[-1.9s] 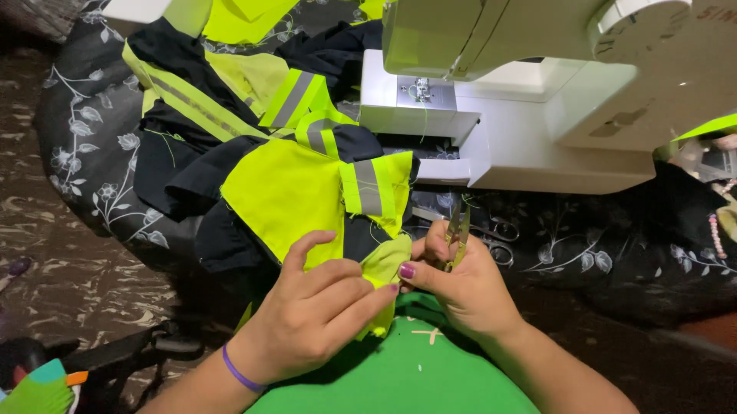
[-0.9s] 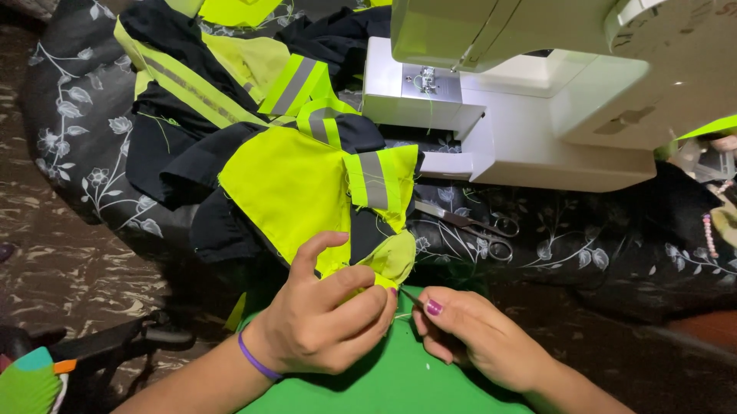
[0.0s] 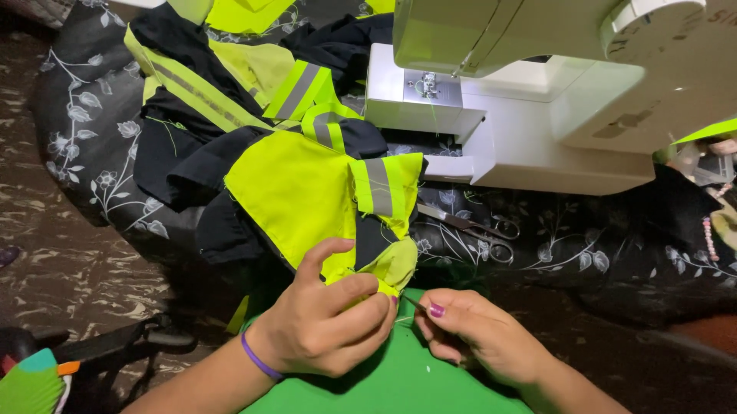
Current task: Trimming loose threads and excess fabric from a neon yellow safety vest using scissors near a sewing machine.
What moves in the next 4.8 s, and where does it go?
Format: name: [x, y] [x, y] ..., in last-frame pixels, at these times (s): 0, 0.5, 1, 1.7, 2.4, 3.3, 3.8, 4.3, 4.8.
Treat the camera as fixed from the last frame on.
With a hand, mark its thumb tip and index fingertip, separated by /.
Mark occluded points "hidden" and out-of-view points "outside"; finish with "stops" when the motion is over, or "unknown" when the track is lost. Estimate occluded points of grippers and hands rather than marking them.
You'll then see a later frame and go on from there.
small yellow thread snips: [421, 308] [419, 305] [453, 292] [467, 252] [427, 309] [425, 306] stops
left hand: [392, 310]/[386, 310] [389, 318]/[386, 312] [394, 314]/[387, 316] [396, 308]/[381, 320] [396, 324]/[387, 321] [396, 327]/[387, 321] [396, 331]/[384, 327] [397, 333]/[385, 327] [397, 339]/[384, 332]
right hand: [428, 306]/[431, 339] [423, 305]/[427, 337] [415, 299]/[460, 307] [418, 265]/[461, 266] [435, 305]/[434, 347] [433, 302]/[438, 343] [423, 299]/[441, 336] stops

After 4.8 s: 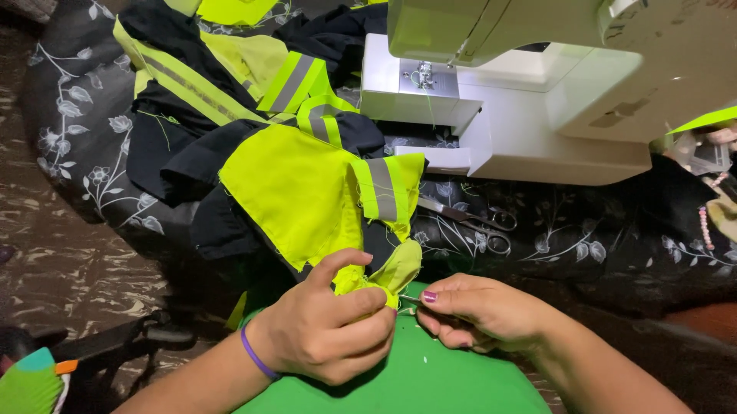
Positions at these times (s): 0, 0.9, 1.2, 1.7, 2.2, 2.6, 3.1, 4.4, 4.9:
neon yellow and navy safety vest: [276, 169] [279, 167] [280, 168] [285, 170] stops
small yellow thread snips: [416, 299] [457, 260] [448, 252] [465, 245] [451, 275] [461, 274] [459, 284] [473, 304] [448, 312]
left hand: [392, 332]/[379, 326] [394, 324]/[379, 327] [396, 313]/[380, 318] [396, 308]/[377, 323] [388, 290]/[392, 244] [383, 291]/[384, 295] [406, 307]/[413, 292] [412, 284]/[409, 243] [411, 284]/[408, 235]
right hand: [421, 295]/[440, 333] [418, 274]/[453, 273] [406, 280]/[443, 270] [421, 270]/[458, 261] [412, 301]/[445, 290] [413, 301]/[456, 291] [411, 305]/[455, 298] [508, 295]/[450, 325] [450, 294]/[443, 341]

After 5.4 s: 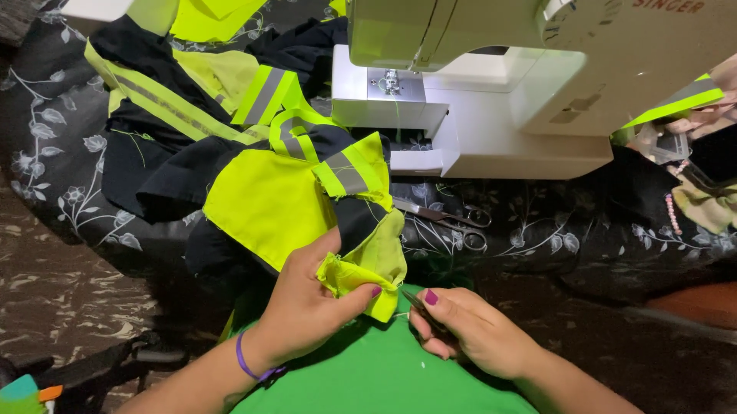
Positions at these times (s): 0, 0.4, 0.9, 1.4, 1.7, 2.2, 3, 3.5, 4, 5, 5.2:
small yellow thread snips: [423, 309] [414, 310] [408, 314] [452, 300] [444, 295] [512, 255] [491, 279] [450, 300] [406, 284] [456, 285] [447, 295]
left hand: [378, 283]/[381, 234] [376, 288]/[383, 224] [375, 293]/[388, 241] [376, 294]/[380, 241] [375, 288]/[378, 242] [367, 285]/[349, 214] [365, 275]/[353, 207] [356, 264]/[360, 210] [358, 282]/[366, 216] [352, 300]/[343, 230] [367, 323]/[355, 251]
right hand: [424, 293]/[425, 340] [414, 296]/[421, 346] [408, 298]/[421, 346] [399, 327]/[415, 291] [399, 295]/[408, 306] [473, 245]/[477, 252] [462, 258]/[456, 258] [415, 290]/[408, 292] [396, 281]/[380, 270] [424, 297]/[409, 273] [418, 297]/[434, 314]

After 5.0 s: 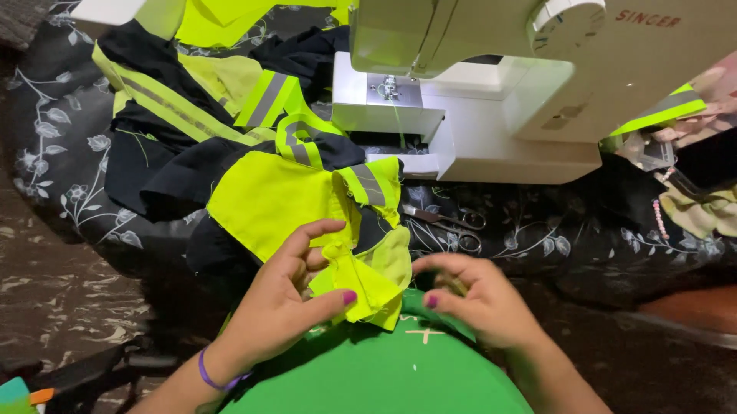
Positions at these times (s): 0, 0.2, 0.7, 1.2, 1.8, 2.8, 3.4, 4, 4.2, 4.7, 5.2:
small yellow thread snips: [454, 284] [445, 293] [548, 202] [422, 296] [437, 315] [436, 305] [434, 263] [413, 262] [412, 271] [422, 305] [429, 309]
left hand: [353, 296]/[344, 229] [368, 319]/[355, 251] [350, 335]/[369, 276] [372, 286]/[380, 275] [382, 274]/[386, 257] [375, 275]/[378, 267] [352, 295]/[368, 236] [398, 260]/[391, 261] [385, 239]/[375, 249] [398, 272]/[374, 273] [394, 247]/[347, 273]
right hand: [423, 295]/[407, 273] [417, 296]/[433, 312] [524, 196]/[557, 176] [384, 318]/[393, 313] [403, 301]/[412, 307] [442, 284]/[415, 327] [399, 281]/[412, 294] [387, 273]/[413, 291] [385, 286]/[380, 290] [386, 304]/[403, 326] [393, 304]/[414, 326]

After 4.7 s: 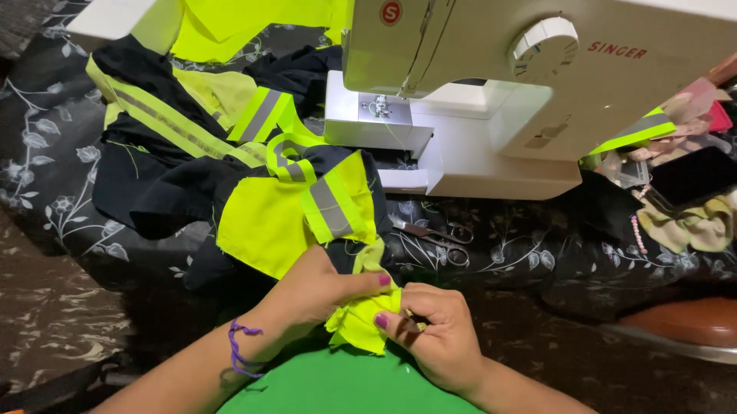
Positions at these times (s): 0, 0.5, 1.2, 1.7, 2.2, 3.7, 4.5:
neon yellow and navy safety vest: [261, 202] [258, 207] [255, 210] [256, 211] [262, 207] [278, 205] [274, 208]
small yellow thread snips: [412, 316] [420, 320] [423, 301] [424, 301] [457, 308] [441, 305] [441, 308]
left hand: [389, 283]/[365, 285] [385, 258]/[338, 284] [394, 271]/[382, 266] [397, 273]/[380, 269] [398, 263]/[385, 272] [424, 263]/[423, 251] [410, 266]/[406, 261]
right hand: [377, 315]/[394, 337] [384, 315]/[404, 337] [390, 310]/[393, 320] [395, 310]/[407, 330] [465, 283]/[440, 327] [454, 276]/[426, 314] [454, 279]/[428, 318]

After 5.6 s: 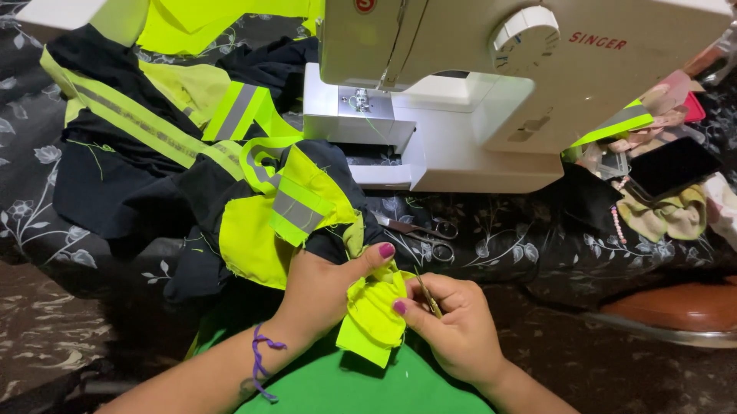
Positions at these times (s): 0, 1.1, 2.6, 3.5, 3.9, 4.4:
small yellow thread snips: [428, 297] [434, 294] [439, 270] [423, 277] [415, 287] [412, 288]
left hand: [388, 250]/[372, 241] [395, 287]/[368, 249] [389, 272]/[361, 248] [375, 282]/[350, 234] [356, 293]/[339, 229] [347, 290]/[348, 244]
right hand: [397, 302]/[412, 316] [438, 279]/[445, 304] [408, 299]/[412, 282] [391, 289]/[407, 292] [406, 296]/[403, 293] [383, 306]/[385, 287]

